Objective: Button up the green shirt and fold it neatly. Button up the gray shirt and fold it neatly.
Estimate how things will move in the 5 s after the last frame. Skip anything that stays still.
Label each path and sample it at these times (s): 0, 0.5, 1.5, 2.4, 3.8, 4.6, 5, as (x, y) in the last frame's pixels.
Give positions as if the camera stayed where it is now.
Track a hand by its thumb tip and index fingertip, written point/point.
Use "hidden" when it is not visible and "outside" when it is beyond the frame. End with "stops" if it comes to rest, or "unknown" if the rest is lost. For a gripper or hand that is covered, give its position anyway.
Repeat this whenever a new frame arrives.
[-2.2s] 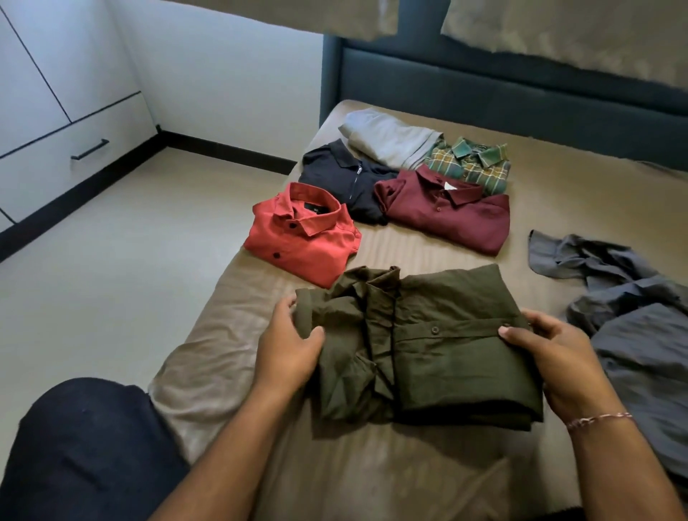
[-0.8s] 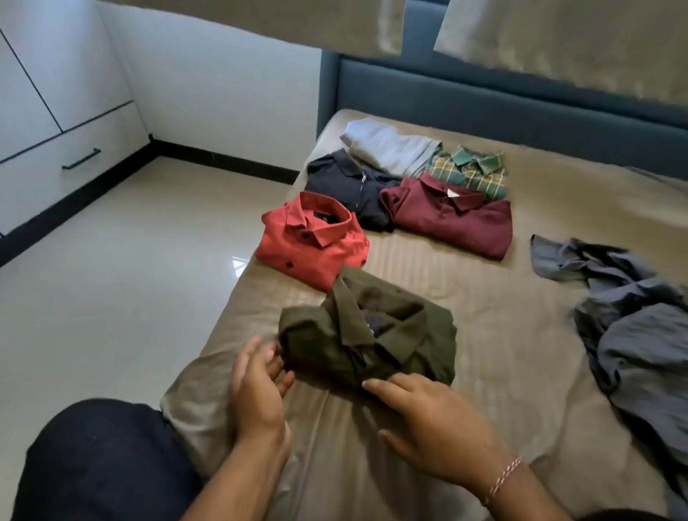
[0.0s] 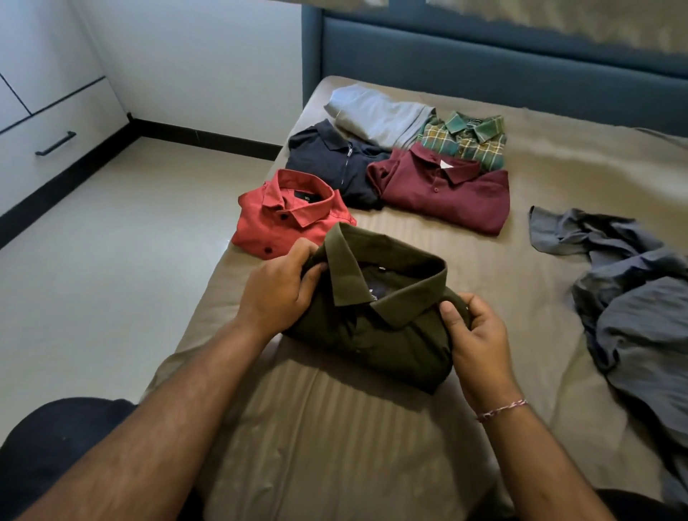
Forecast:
olive green button-up shirt: (371, 309) (372, 316) (391, 311) (562, 179) stops
gray two-tone button-up shirt: (640, 317) (640, 317) (640, 317) (640, 317) (627, 319) (391, 360) (389, 370)
left hand: (322, 263)/(316, 261) (346, 296)/(342, 247) (367, 278)/(367, 281) (558, 142)/(555, 112) (421, 315)/(430, 302) (388, 370)/(383, 325) (367, 343)/(354, 301)
right hand: (444, 304)/(439, 304) (408, 309)/(420, 266) (440, 307)/(436, 303) (598, 162)/(635, 143) (444, 287)/(447, 270) (420, 360)/(414, 321) (454, 337)/(445, 326)

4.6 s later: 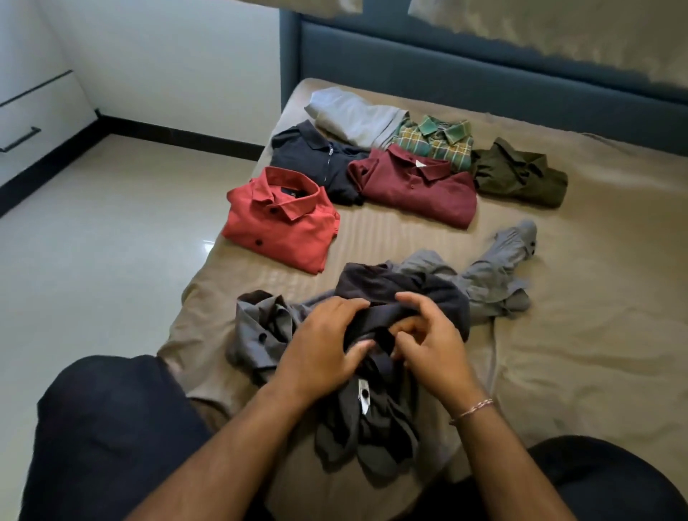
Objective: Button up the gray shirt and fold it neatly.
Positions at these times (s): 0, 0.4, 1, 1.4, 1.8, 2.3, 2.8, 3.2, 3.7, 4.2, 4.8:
gray two-tone button-up shirt: (378, 333) (380, 344) (383, 283) (424, 131) hidden hidden (423, 372) (377, 309) (350, 275) (343, 284) (356, 283)
left hand: (375, 343)/(370, 304) (357, 319)/(344, 283) (325, 90)/(326, 52) outside unknown
right hand: (402, 335)/(396, 300) (432, 313)/(423, 304) (512, 167)/(517, 154) outside unknown

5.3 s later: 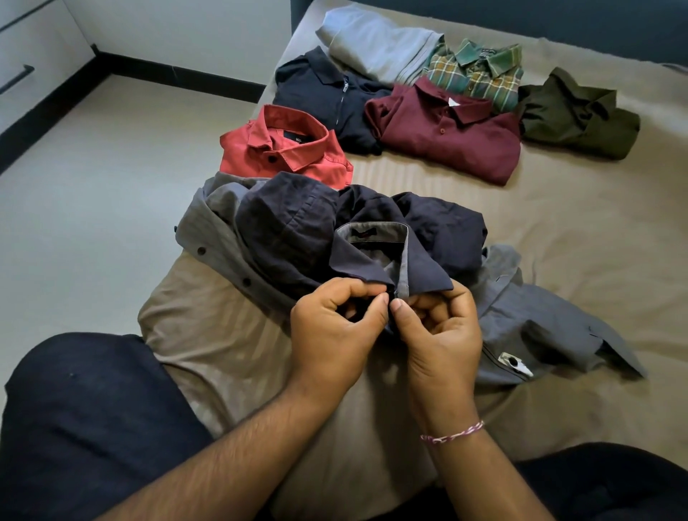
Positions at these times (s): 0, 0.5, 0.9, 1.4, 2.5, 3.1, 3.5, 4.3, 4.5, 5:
gray two-tone button-up shirt: (355, 258) (350, 257) (348, 259) (342, 262) (337, 262) (341, 248) (347, 262) (369, 240) (336, 248) (335, 247)
left hand: (381, 298)/(381, 292) (380, 295)/(378, 294) (375, 299)/(374, 304) (374, 310)/(369, 307) (368, 303)/(377, 309) (371, 342)/(375, 281) (305, 261)/(318, 252) (367, 251)/(377, 221) (354, 295)/(373, 274) (378, 292)/(382, 277)
right hand: (393, 303)/(420, 285) (390, 303)/(434, 263) (386, 307)/(441, 256) (372, 313)/(433, 258) (376, 311)/(393, 266) (402, 301)/(406, 319) (406, 327)/(410, 324) (417, 295)/(415, 297) (412, 301)/(407, 300) (411, 303)/(404, 291)

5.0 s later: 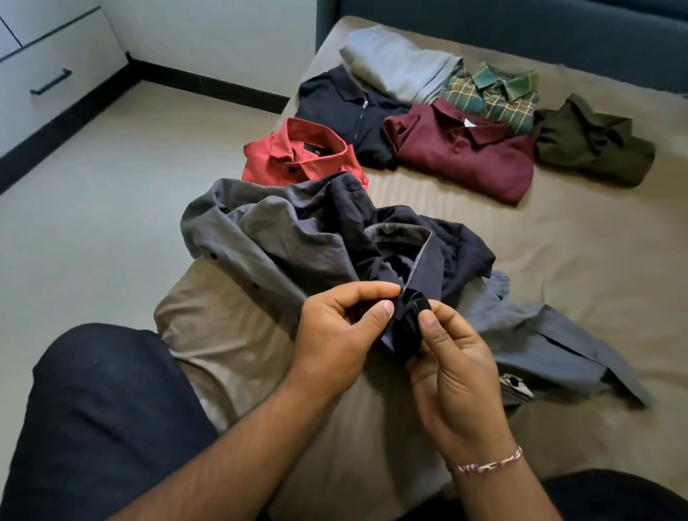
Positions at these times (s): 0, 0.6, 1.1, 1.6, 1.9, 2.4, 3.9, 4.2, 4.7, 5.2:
gray two-tone button-up shirt: (349, 258) (352, 259) (345, 260) (343, 261) (342, 262) (341, 263) (362, 270) (430, 266) (395, 245) (371, 262)
left hand: (388, 304)/(392, 289) (397, 313)/(398, 299) (394, 314)/(392, 305) (388, 310)/(390, 305) (388, 311)/(392, 308) (387, 306)/(391, 314) (290, 272)/(304, 271) (355, 127)/(367, 125) (365, 275)/(378, 262) (367, 318)/(368, 300)
right hand: (420, 317)/(414, 304) (412, 326)/(413, 309) (408, 322)/(415, 307) (419, 328)/(407, 306) (407, 326)/(403, 309) (391, 325)/(395, 309) (430, 355)/(426, 353) (540, 178)/(549, 171) (431, 330)/(437, 323) (410, 328)/(405, 323)

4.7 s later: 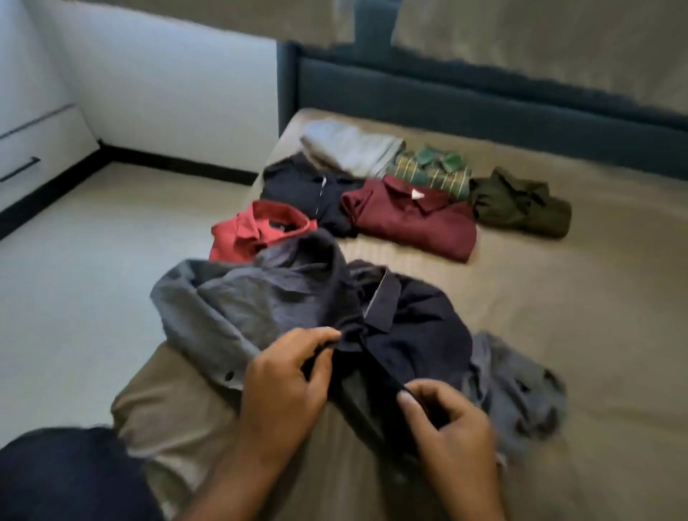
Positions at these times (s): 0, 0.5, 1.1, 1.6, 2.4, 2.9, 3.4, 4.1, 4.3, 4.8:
gray two-tone button-up shirt: (355, 317) (334, 335) (334, 340) (327, 338) (326, 337) (324, 335) (327, 330) (342, 368) (389, 392) (365, 330)
left hand: (329, 349)/(340, 335) (334, 391)/(333, 374) (352, 400)/(349, 392) (344, 396)/(341, 390) (336, 397)/(343, 397) (348, 403)/(348, 392) (317, 378)/(325, 365) (282, 404)/(282, 390) (271, 368)/(274, 368) (324, 313)/(336, 306)
right hand: (398, 396)/(402, 390) (375, 399)/(371, 392) (362, 401)/(367, 393) (368, 401)/(360, 388) (344, 412)/(343, 394) (364, 389)/(357, 378) (352, 406)/(355, 387) (417, 484)/(433, 485) (479, 372)/(468, 358) (401, 361)/(407, 371)

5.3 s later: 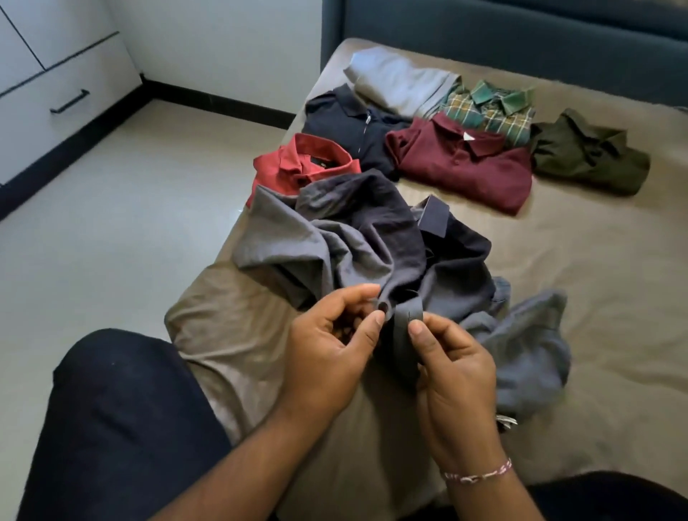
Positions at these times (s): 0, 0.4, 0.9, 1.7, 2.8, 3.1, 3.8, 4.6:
gray two-tone button-up shirt: (392, 269) (396, 274) (394, 275) (384, 278) (393, 287) (402, 291) (427, 273) (412, 276)
left hand: (377, 313)/(376, 292) (396, 325)/(397, 310) (390, 324)/(388, 313) (380, 322)/(385, 320) (362, 341)/(354, 329) (307, 287)/(330, 273) (394, 255)/(404, 249) (425, 344)/(423, 315)
right hand: (412, 325)/(406, 319) (407, 332)/(410, 321) (421, 338)/(412, 319) (396, 333)/(399, 313) (416, 338)/(425, 345) (447, 350)/(455, 354) (474, 305)/(477, 300) (440, 345)/(440, 338)

